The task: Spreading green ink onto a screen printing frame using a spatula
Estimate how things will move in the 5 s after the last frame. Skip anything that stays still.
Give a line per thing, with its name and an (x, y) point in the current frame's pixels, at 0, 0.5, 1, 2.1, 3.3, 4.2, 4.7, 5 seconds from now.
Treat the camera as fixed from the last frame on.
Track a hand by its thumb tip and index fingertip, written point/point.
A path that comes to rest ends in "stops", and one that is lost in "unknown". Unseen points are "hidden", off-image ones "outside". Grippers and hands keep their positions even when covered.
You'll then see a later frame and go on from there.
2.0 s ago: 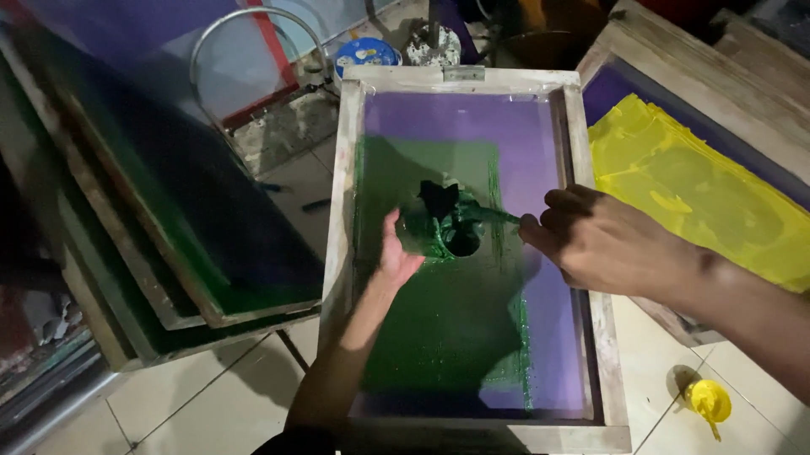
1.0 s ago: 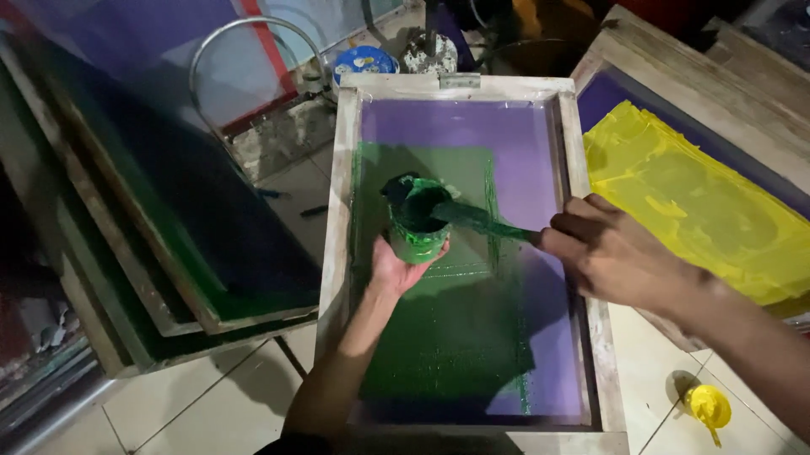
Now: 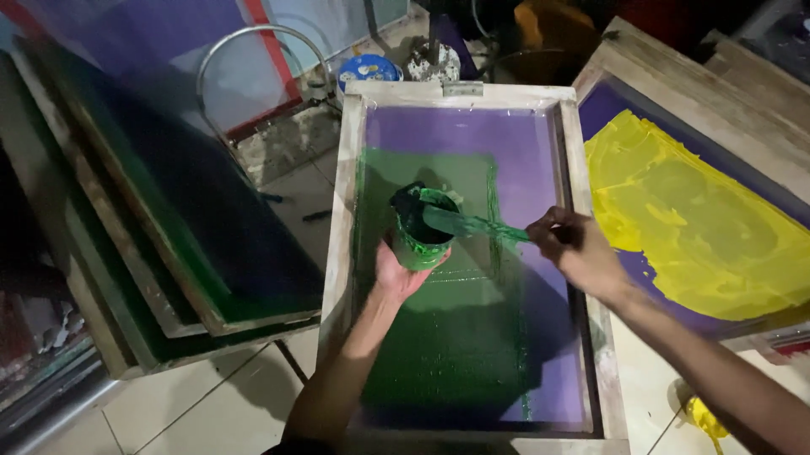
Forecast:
green ink cup: (425, 229) (422, 227) (416, 224) (415, 222) (421, 225) (395, 223) (411, 217) (426, 226)
ink-covered green spatula: (487, 227) (532, 214) (469, 241) (462, 249) (510, 231) (562, 283) (538, 306) (538, 306)
left hand: (389, 226)/(422, 209) (390, 226)/(420, 211) (394, 226)/(421, 216) (400, 225)/(424, 221) (376, 228)/(412, 212) (363, 234)/(396, 205) (371, 224)/(416, 201) (391, 230)/(433, 208)
right hand: (534, 234)/(528, 237) (588, 217)/(586, 210) (515, 272)/(530, 278) (513, 273)/(507, 269) (569, 255)/(566, 260) (604, 331)/(602, 323) (559, 342)/(572, 335) (553, 342)/(567, 329)

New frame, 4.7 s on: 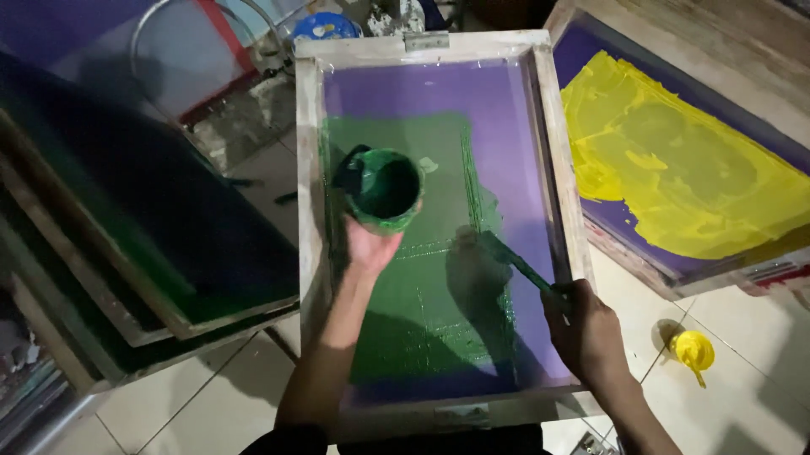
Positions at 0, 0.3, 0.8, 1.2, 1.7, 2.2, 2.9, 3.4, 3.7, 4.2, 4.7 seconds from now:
green ink cup: (382, 190) (399, 197) (367, 198) (369, 199) (378, 203) (378, 203) (381, 205) (385, 205) (386, 204) (394, 203) (413, 210)
ink-covered green spatula: (521, 267) (521, 267) (511, 276) (507, 262) (500, 246) (492, 228) (487, 206) (488, 198) (488, 194) (517, 181) (486, 209)
left hand: (339, 201)/(386, 171) (361, 205)/(404, 177) (329, 220)/(377, 180) (326, 208)/(377, 181) (336, 206)/(376, 181) (336, 210)/(370, 180) (333, 215)/(369, 186) (336, 218)/(368, 191) (338, 216)/(372, 189) (345, 218)/(378, 191) (354, 216)/(387, 189)
right hand: (544, 301)/(556, 292) (538, 303)/(551, 287) (526, 299)/(537, 296) (520, 284)/(529, 283) (506, 271)/(517, 266) (501, 255)/(511, 253) (497, 233)/(505, 228) (497, 224)/(507, 220) (502, 219)/(512, 221) (546, 217)/(536, 216) (546, 230)/(546, 225)

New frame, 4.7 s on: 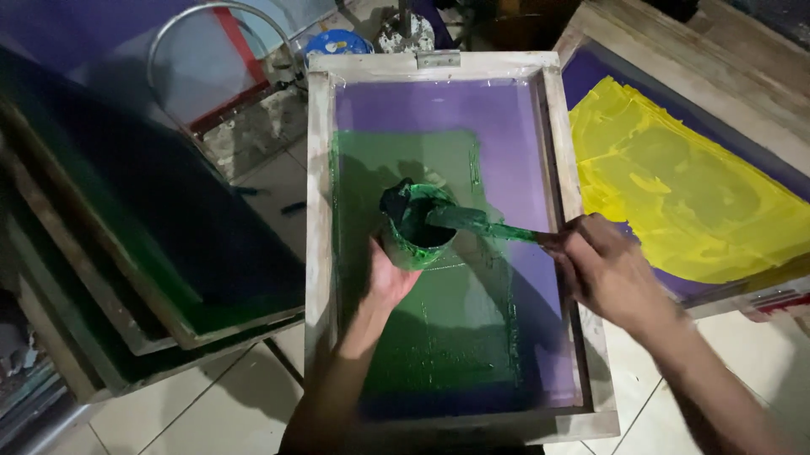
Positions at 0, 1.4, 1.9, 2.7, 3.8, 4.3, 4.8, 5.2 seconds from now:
green ink cup: (419, 226) (400, 221) (402, 222) (422, 214) (411, 219) (413, 224) (442, 247) (443, 254)
ink-covered green spatula: (494, 229) (540, 247) (565, 387) (551, 423) (531, 376) (566, 339) (520, 278) (540, 294)
left hand: (360, 230)/(394, 204) (358, 222)/(397, 198) (367, 223)/(408, 203) (385, 218)/(429, 200) (383, 222)/(425, 205) (384, 225)/(424, 207) (395, 242)/(433, 220) (390, 238)/(426, 217)
right hand: (552, 252)/(553, 248) (593, 275)/(579, 267) (593, 428)/(603, 424) outside (584, 445)/(583, 397) (597, 391)/(599, 375) (580, 326)/(572, 318) (630, 325)/(594, 322)

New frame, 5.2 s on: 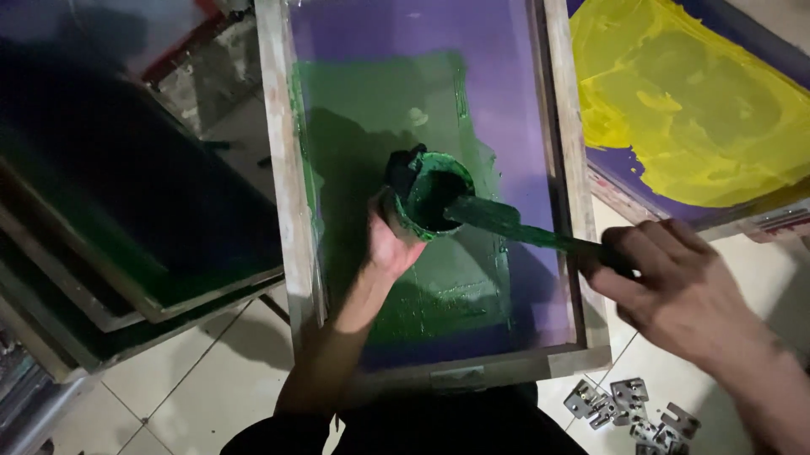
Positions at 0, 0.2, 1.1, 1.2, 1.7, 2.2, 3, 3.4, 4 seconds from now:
green ink cup: (428, 197) (432, 195) (413, 186) (415, 186) (405, 184) (407, 176) (402, 161) (396, 161) (405, 170)
ink-covered green spatula: (532, 235) (546, 233) (497, 220) (507, 225) (554, 279) (539, 293) (508, 227) (519, 186) (493, 181)
left hand: (368, 185)/(406, 158) (368, 184)/(407, 157) (365, 180)/(400, 154) (366, 180)/(400, 154) (359, 181)/(392, 156) (362, 187)/(398, 167) (353, 177)/(386, 151) stops
right hand: (628, 262)/(589, 262) (638, 252)/(609, 255) (529, 244)/(535, 240) (547, 253)/(549, 248) (588, 309)/(597, 310) (565, 328)/(579, 328) (557, 274)/(554, 282) (544, 219)/(544, 215) (562, 222)/(535, 193)

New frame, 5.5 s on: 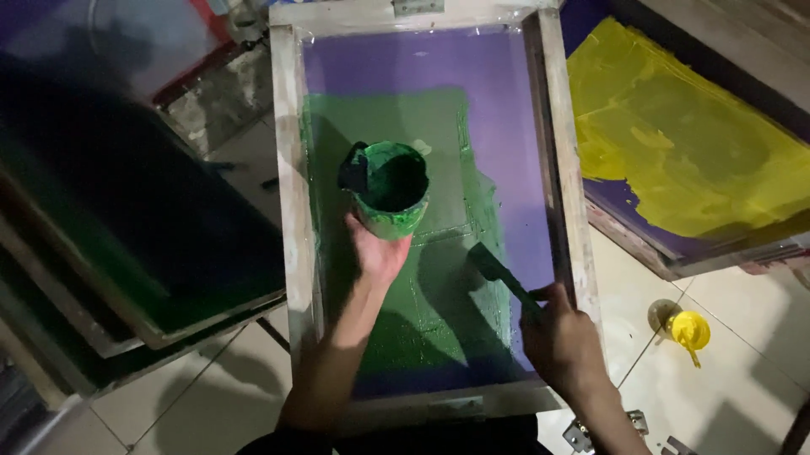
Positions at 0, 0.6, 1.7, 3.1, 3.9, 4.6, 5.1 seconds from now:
green ink cup: (389, 188) (381, 190) (394, 193) (415, 203) (430, 226) (422, 212) (413, 206)
ink-covered green spatula: (506, 278) (487, 230) (474, 155) (548, 227) (486, 204) (484, 218) (474, 203)
left hand: (348, 202)/(377, 170) (342, 205)/(367, 173) (346, 213)/(375, 185) (355, 207)/(387, 176) (378, 207)/(409, 196) (367, 212)/(410, 192) (366, 210)/(407, 189)
right hand: (531, 312)/(535, 294) (522, 271)/(525, 272) (494, 177)/(498, 183) (626, 257)/(611, 239) (588, 241)/(560, 231) (549, 234)/(525, 217) (566, 220)/(530, 224)

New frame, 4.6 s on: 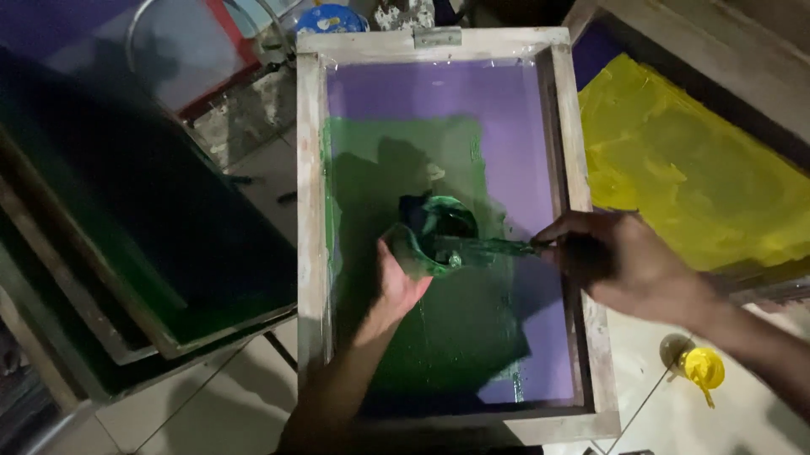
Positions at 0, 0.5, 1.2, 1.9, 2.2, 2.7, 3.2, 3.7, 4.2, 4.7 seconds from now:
green ink cup: (434, 236) (425, 230) (429, 227) (427, 229) (424, 229) (425, 224) (407, 221) (395, 223) (403, 225) (402, 226)
ink-covered green spatula: (496, 246) (487, 231) (537, 244) (488, 258) (514, 259) (495, 233) (520, 252) (519, 222) (492, 177) (486, 151)
left hand: (380, 234)/(423, 215) (380, 232)/(420, 213) (382, 224)/(420, 205) (387, 223)/(423, 207) (386, 221)/(420, 205) (384, 218)/(415, 202) (371, 216)/(401, 201) (352, 223)/(383, 203) (360, 223)/(389, 199) (356, 231)/(385, 202)
right hand: (560, 266)/(537, 248) (578, 253)/(542, 255) (630, 263)/(596, 260) (532, 282)/(529, 280) (585, 297)/(561, 281) (537, 269)/(542, 261) (583, 288)/(582, 290) (538, 254)/(543, 237) (512, 201)/(516, 202) (510, 171)/(510, 167)

